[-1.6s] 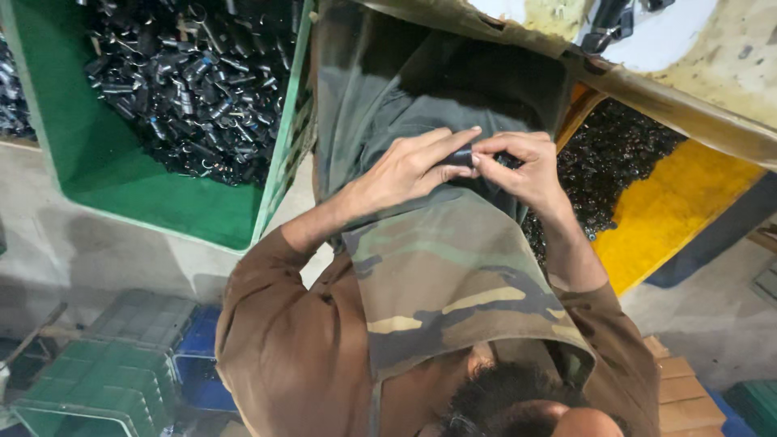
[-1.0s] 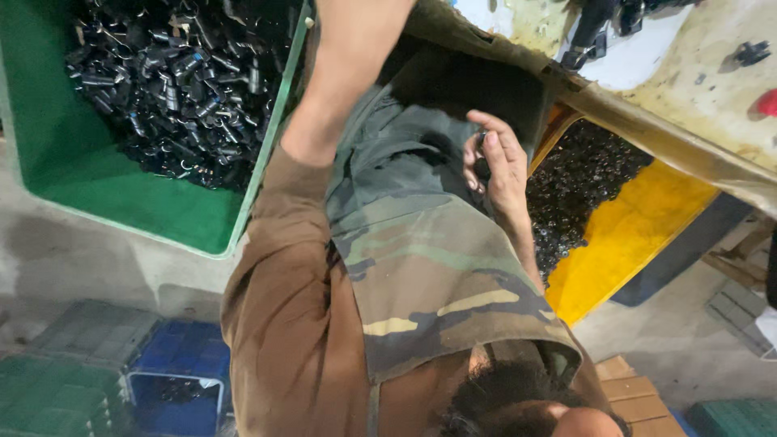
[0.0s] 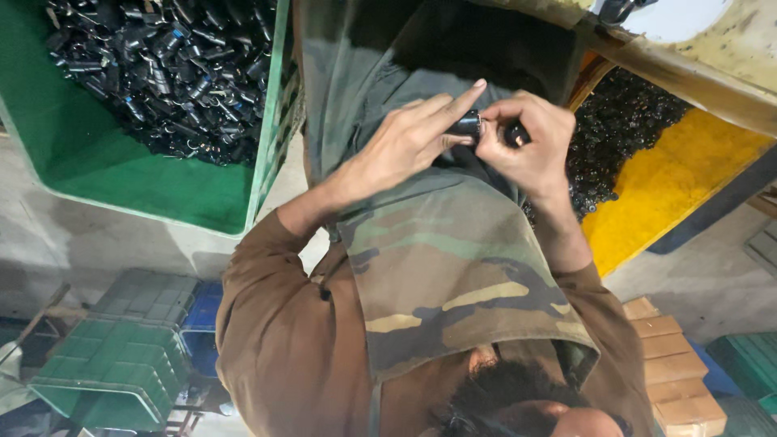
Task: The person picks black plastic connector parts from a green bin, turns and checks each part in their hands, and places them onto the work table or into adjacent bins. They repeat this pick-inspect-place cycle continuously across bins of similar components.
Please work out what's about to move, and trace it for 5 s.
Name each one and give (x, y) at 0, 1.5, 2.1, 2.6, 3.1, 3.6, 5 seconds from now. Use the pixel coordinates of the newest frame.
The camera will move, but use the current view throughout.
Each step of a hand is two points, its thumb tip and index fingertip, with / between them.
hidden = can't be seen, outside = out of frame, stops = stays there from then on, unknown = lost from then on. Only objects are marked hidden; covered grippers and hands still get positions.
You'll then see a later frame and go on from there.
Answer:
black cylindrical lock housing: hidden outside (460, 114) (438, 111) hidden hidden hidden
small black round insert: hidden (491, 121) (477, 115) hidden hidden hidden hidden
small black round insert: hidden hidden hidden hidden (479, 98) (471, 124) hidden
left hand: (459, 138)/(480, 76) (448, 52)/outside (465, 139)/(486, 82) (439, 116)/(441, 73) unknown
right hand: (479, 121)/(487, 113) (509, 121)/(480, 111) (480, 118)/(487, 104) (474, 101)/(472, 88) (484, 109)/(469, 82) (474, 137)/(470, 116) (484, 80)/(475, 58)

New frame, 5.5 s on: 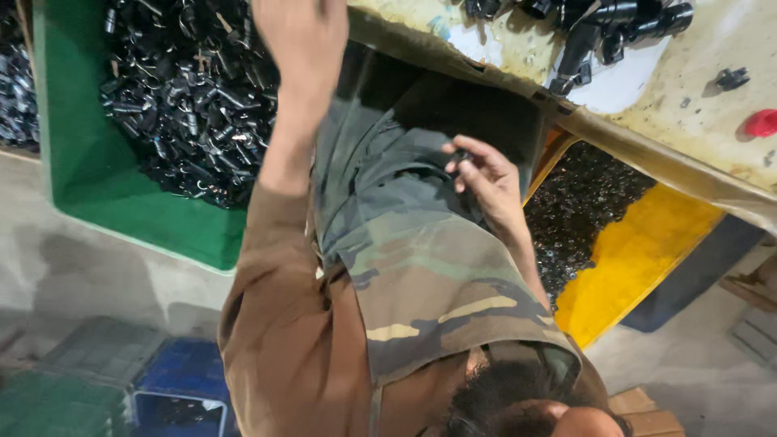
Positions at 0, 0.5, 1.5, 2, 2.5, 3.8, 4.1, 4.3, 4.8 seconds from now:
black cylindrical lock housing: hidden hidden hidden hidden hidden (583, 13) (538, 99) (506, 161) (462, 165)
small black round insert: (460, 157) (476, 180) hidden hidden hidden hidden hidden hidden hidden
small black round insert: hidden hidden hidden hidden hidden (555, 196) (507, 174) (495, 180) (475, 166)
right hand: (466, 172)/(462, 147) (476, 187)/(477, 167) (461, 179)/(457, 182) (559, 153)/(580, 151) (499, 171)/(509, 167) (569, 207)/(560, 187) (523, 183)/(511, 161) (502, 184)/(495, 167) (475, 170)/(481, 167)

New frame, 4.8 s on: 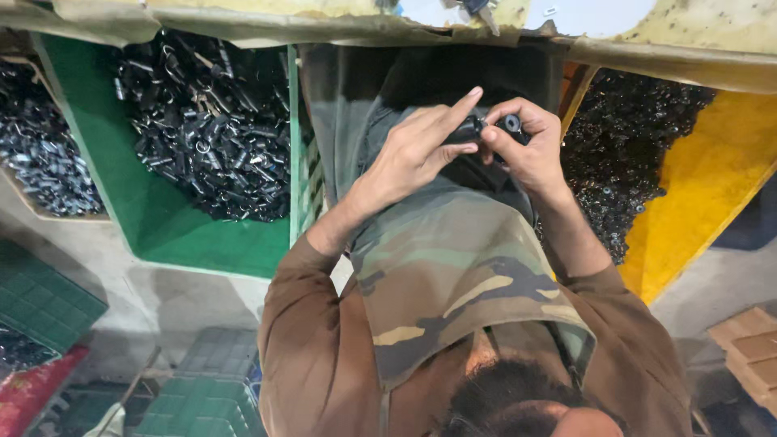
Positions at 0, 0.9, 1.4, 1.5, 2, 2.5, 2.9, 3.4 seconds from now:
black cylindrical lock housing: outside outside outside outside (496, 88) (458, 140) hidden hidden
small black round insert: hidden hidden hidden hidden hidden hidden (512, 127) (493, 140)
left hand: (471, 152)/(473, 91) (466, 165)/(478, 106) (291, 105)/(278, 99) (361, 93)/(360, 86) (498, 109)/(502, 64) (468, 164)/(471, 116) (311, 104)/(297, 78) (430, 30)/outside
right hand: (484, 129)/(491, 122) (483, 146)/(486, 135) (539, 115)/(510, 101) (533, 126)/(504, 108) (508, 149)/(503, 141) (496, 135)/(504, 124) (534, 122)/(513, 123) (495, 139)/(501, 132)

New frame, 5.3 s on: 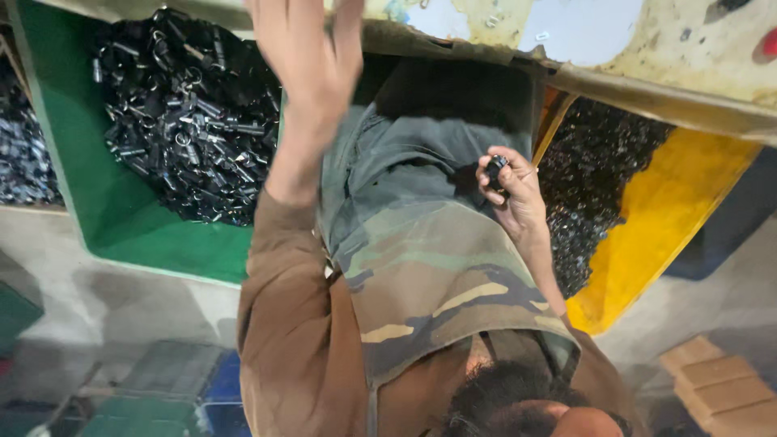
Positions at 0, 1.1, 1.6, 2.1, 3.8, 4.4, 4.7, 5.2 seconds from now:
right hand: (507, 165)/(492, 147) (455, 135)/(452, 130) (495, 145)/(464, 138) (466, 163)/(462, 152) (503, 139)/(479, 135) (465, 134)/(476, 126) (458, 123)/(470, 117) (453, 141)/(453, 132)

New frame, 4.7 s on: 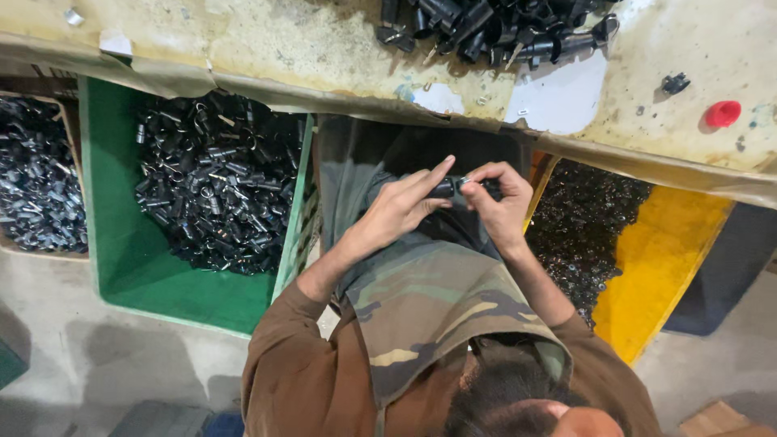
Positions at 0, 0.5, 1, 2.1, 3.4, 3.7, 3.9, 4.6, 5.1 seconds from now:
black cylindrical lock housing: hidden hidden hidden hidden hidden hidden (463, 173) (450, 203) (447, 201)
small black round insert: hidden hidden hidden hidden (472, 187) (525, 199) (494, 202) (461, 200) hidden
left hand: (444, 207)/(450, 156) (442, 215)/(446, 169) (294, 166)/(275, 156) (457, 221)/(466, 178) (418, 57)/(444, 20) (422, 46)/(409, 22) (460, 188)/(474, 150) (450, 216)/(453, 172) (449, 218)/(456, 176)
right hand: (457, 185)/(468, 180) (454, 200)/(453, 192) (474, 180)/(462, 170) (478, 199)/(482, 189) (473, 195)/(469, 175) (551, 202)/(519, 191) (511, 200)/(488, 183) (464, 200)/(465, 190) (466, 200)/(467, 193)

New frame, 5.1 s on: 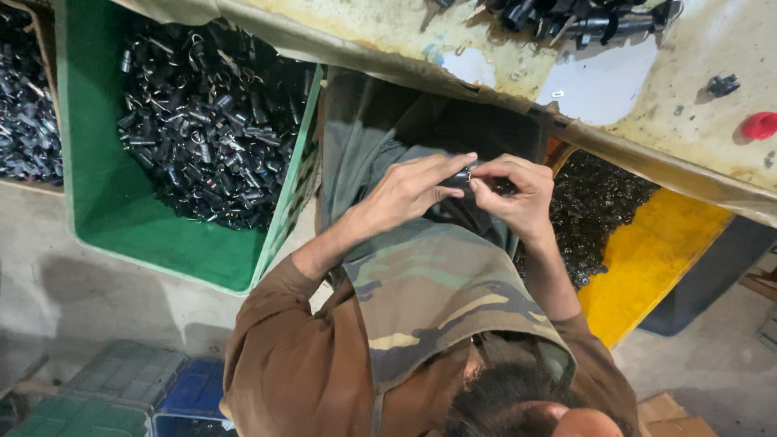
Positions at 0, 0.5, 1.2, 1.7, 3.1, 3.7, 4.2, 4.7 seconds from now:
left hand: (456, 197)/(471, 154) (453, 202)/(470, 163) (325, 110)/(317, 98) (437, 21)/(418, 5) (246, 111)/(211, 99) (314, 122)/(297, 98) (310, 37)/(280, 6) outside
right hand: (475, 180)/(477, 172) (469, 188)/(472, 182) (477, 186)/(473, 183) (500, 191)/(505, 169) (582, 180)/(588, 175) (536, 128)/(552, 121) (529, 172)/(523, 166) (565, 178)/(557, 165)

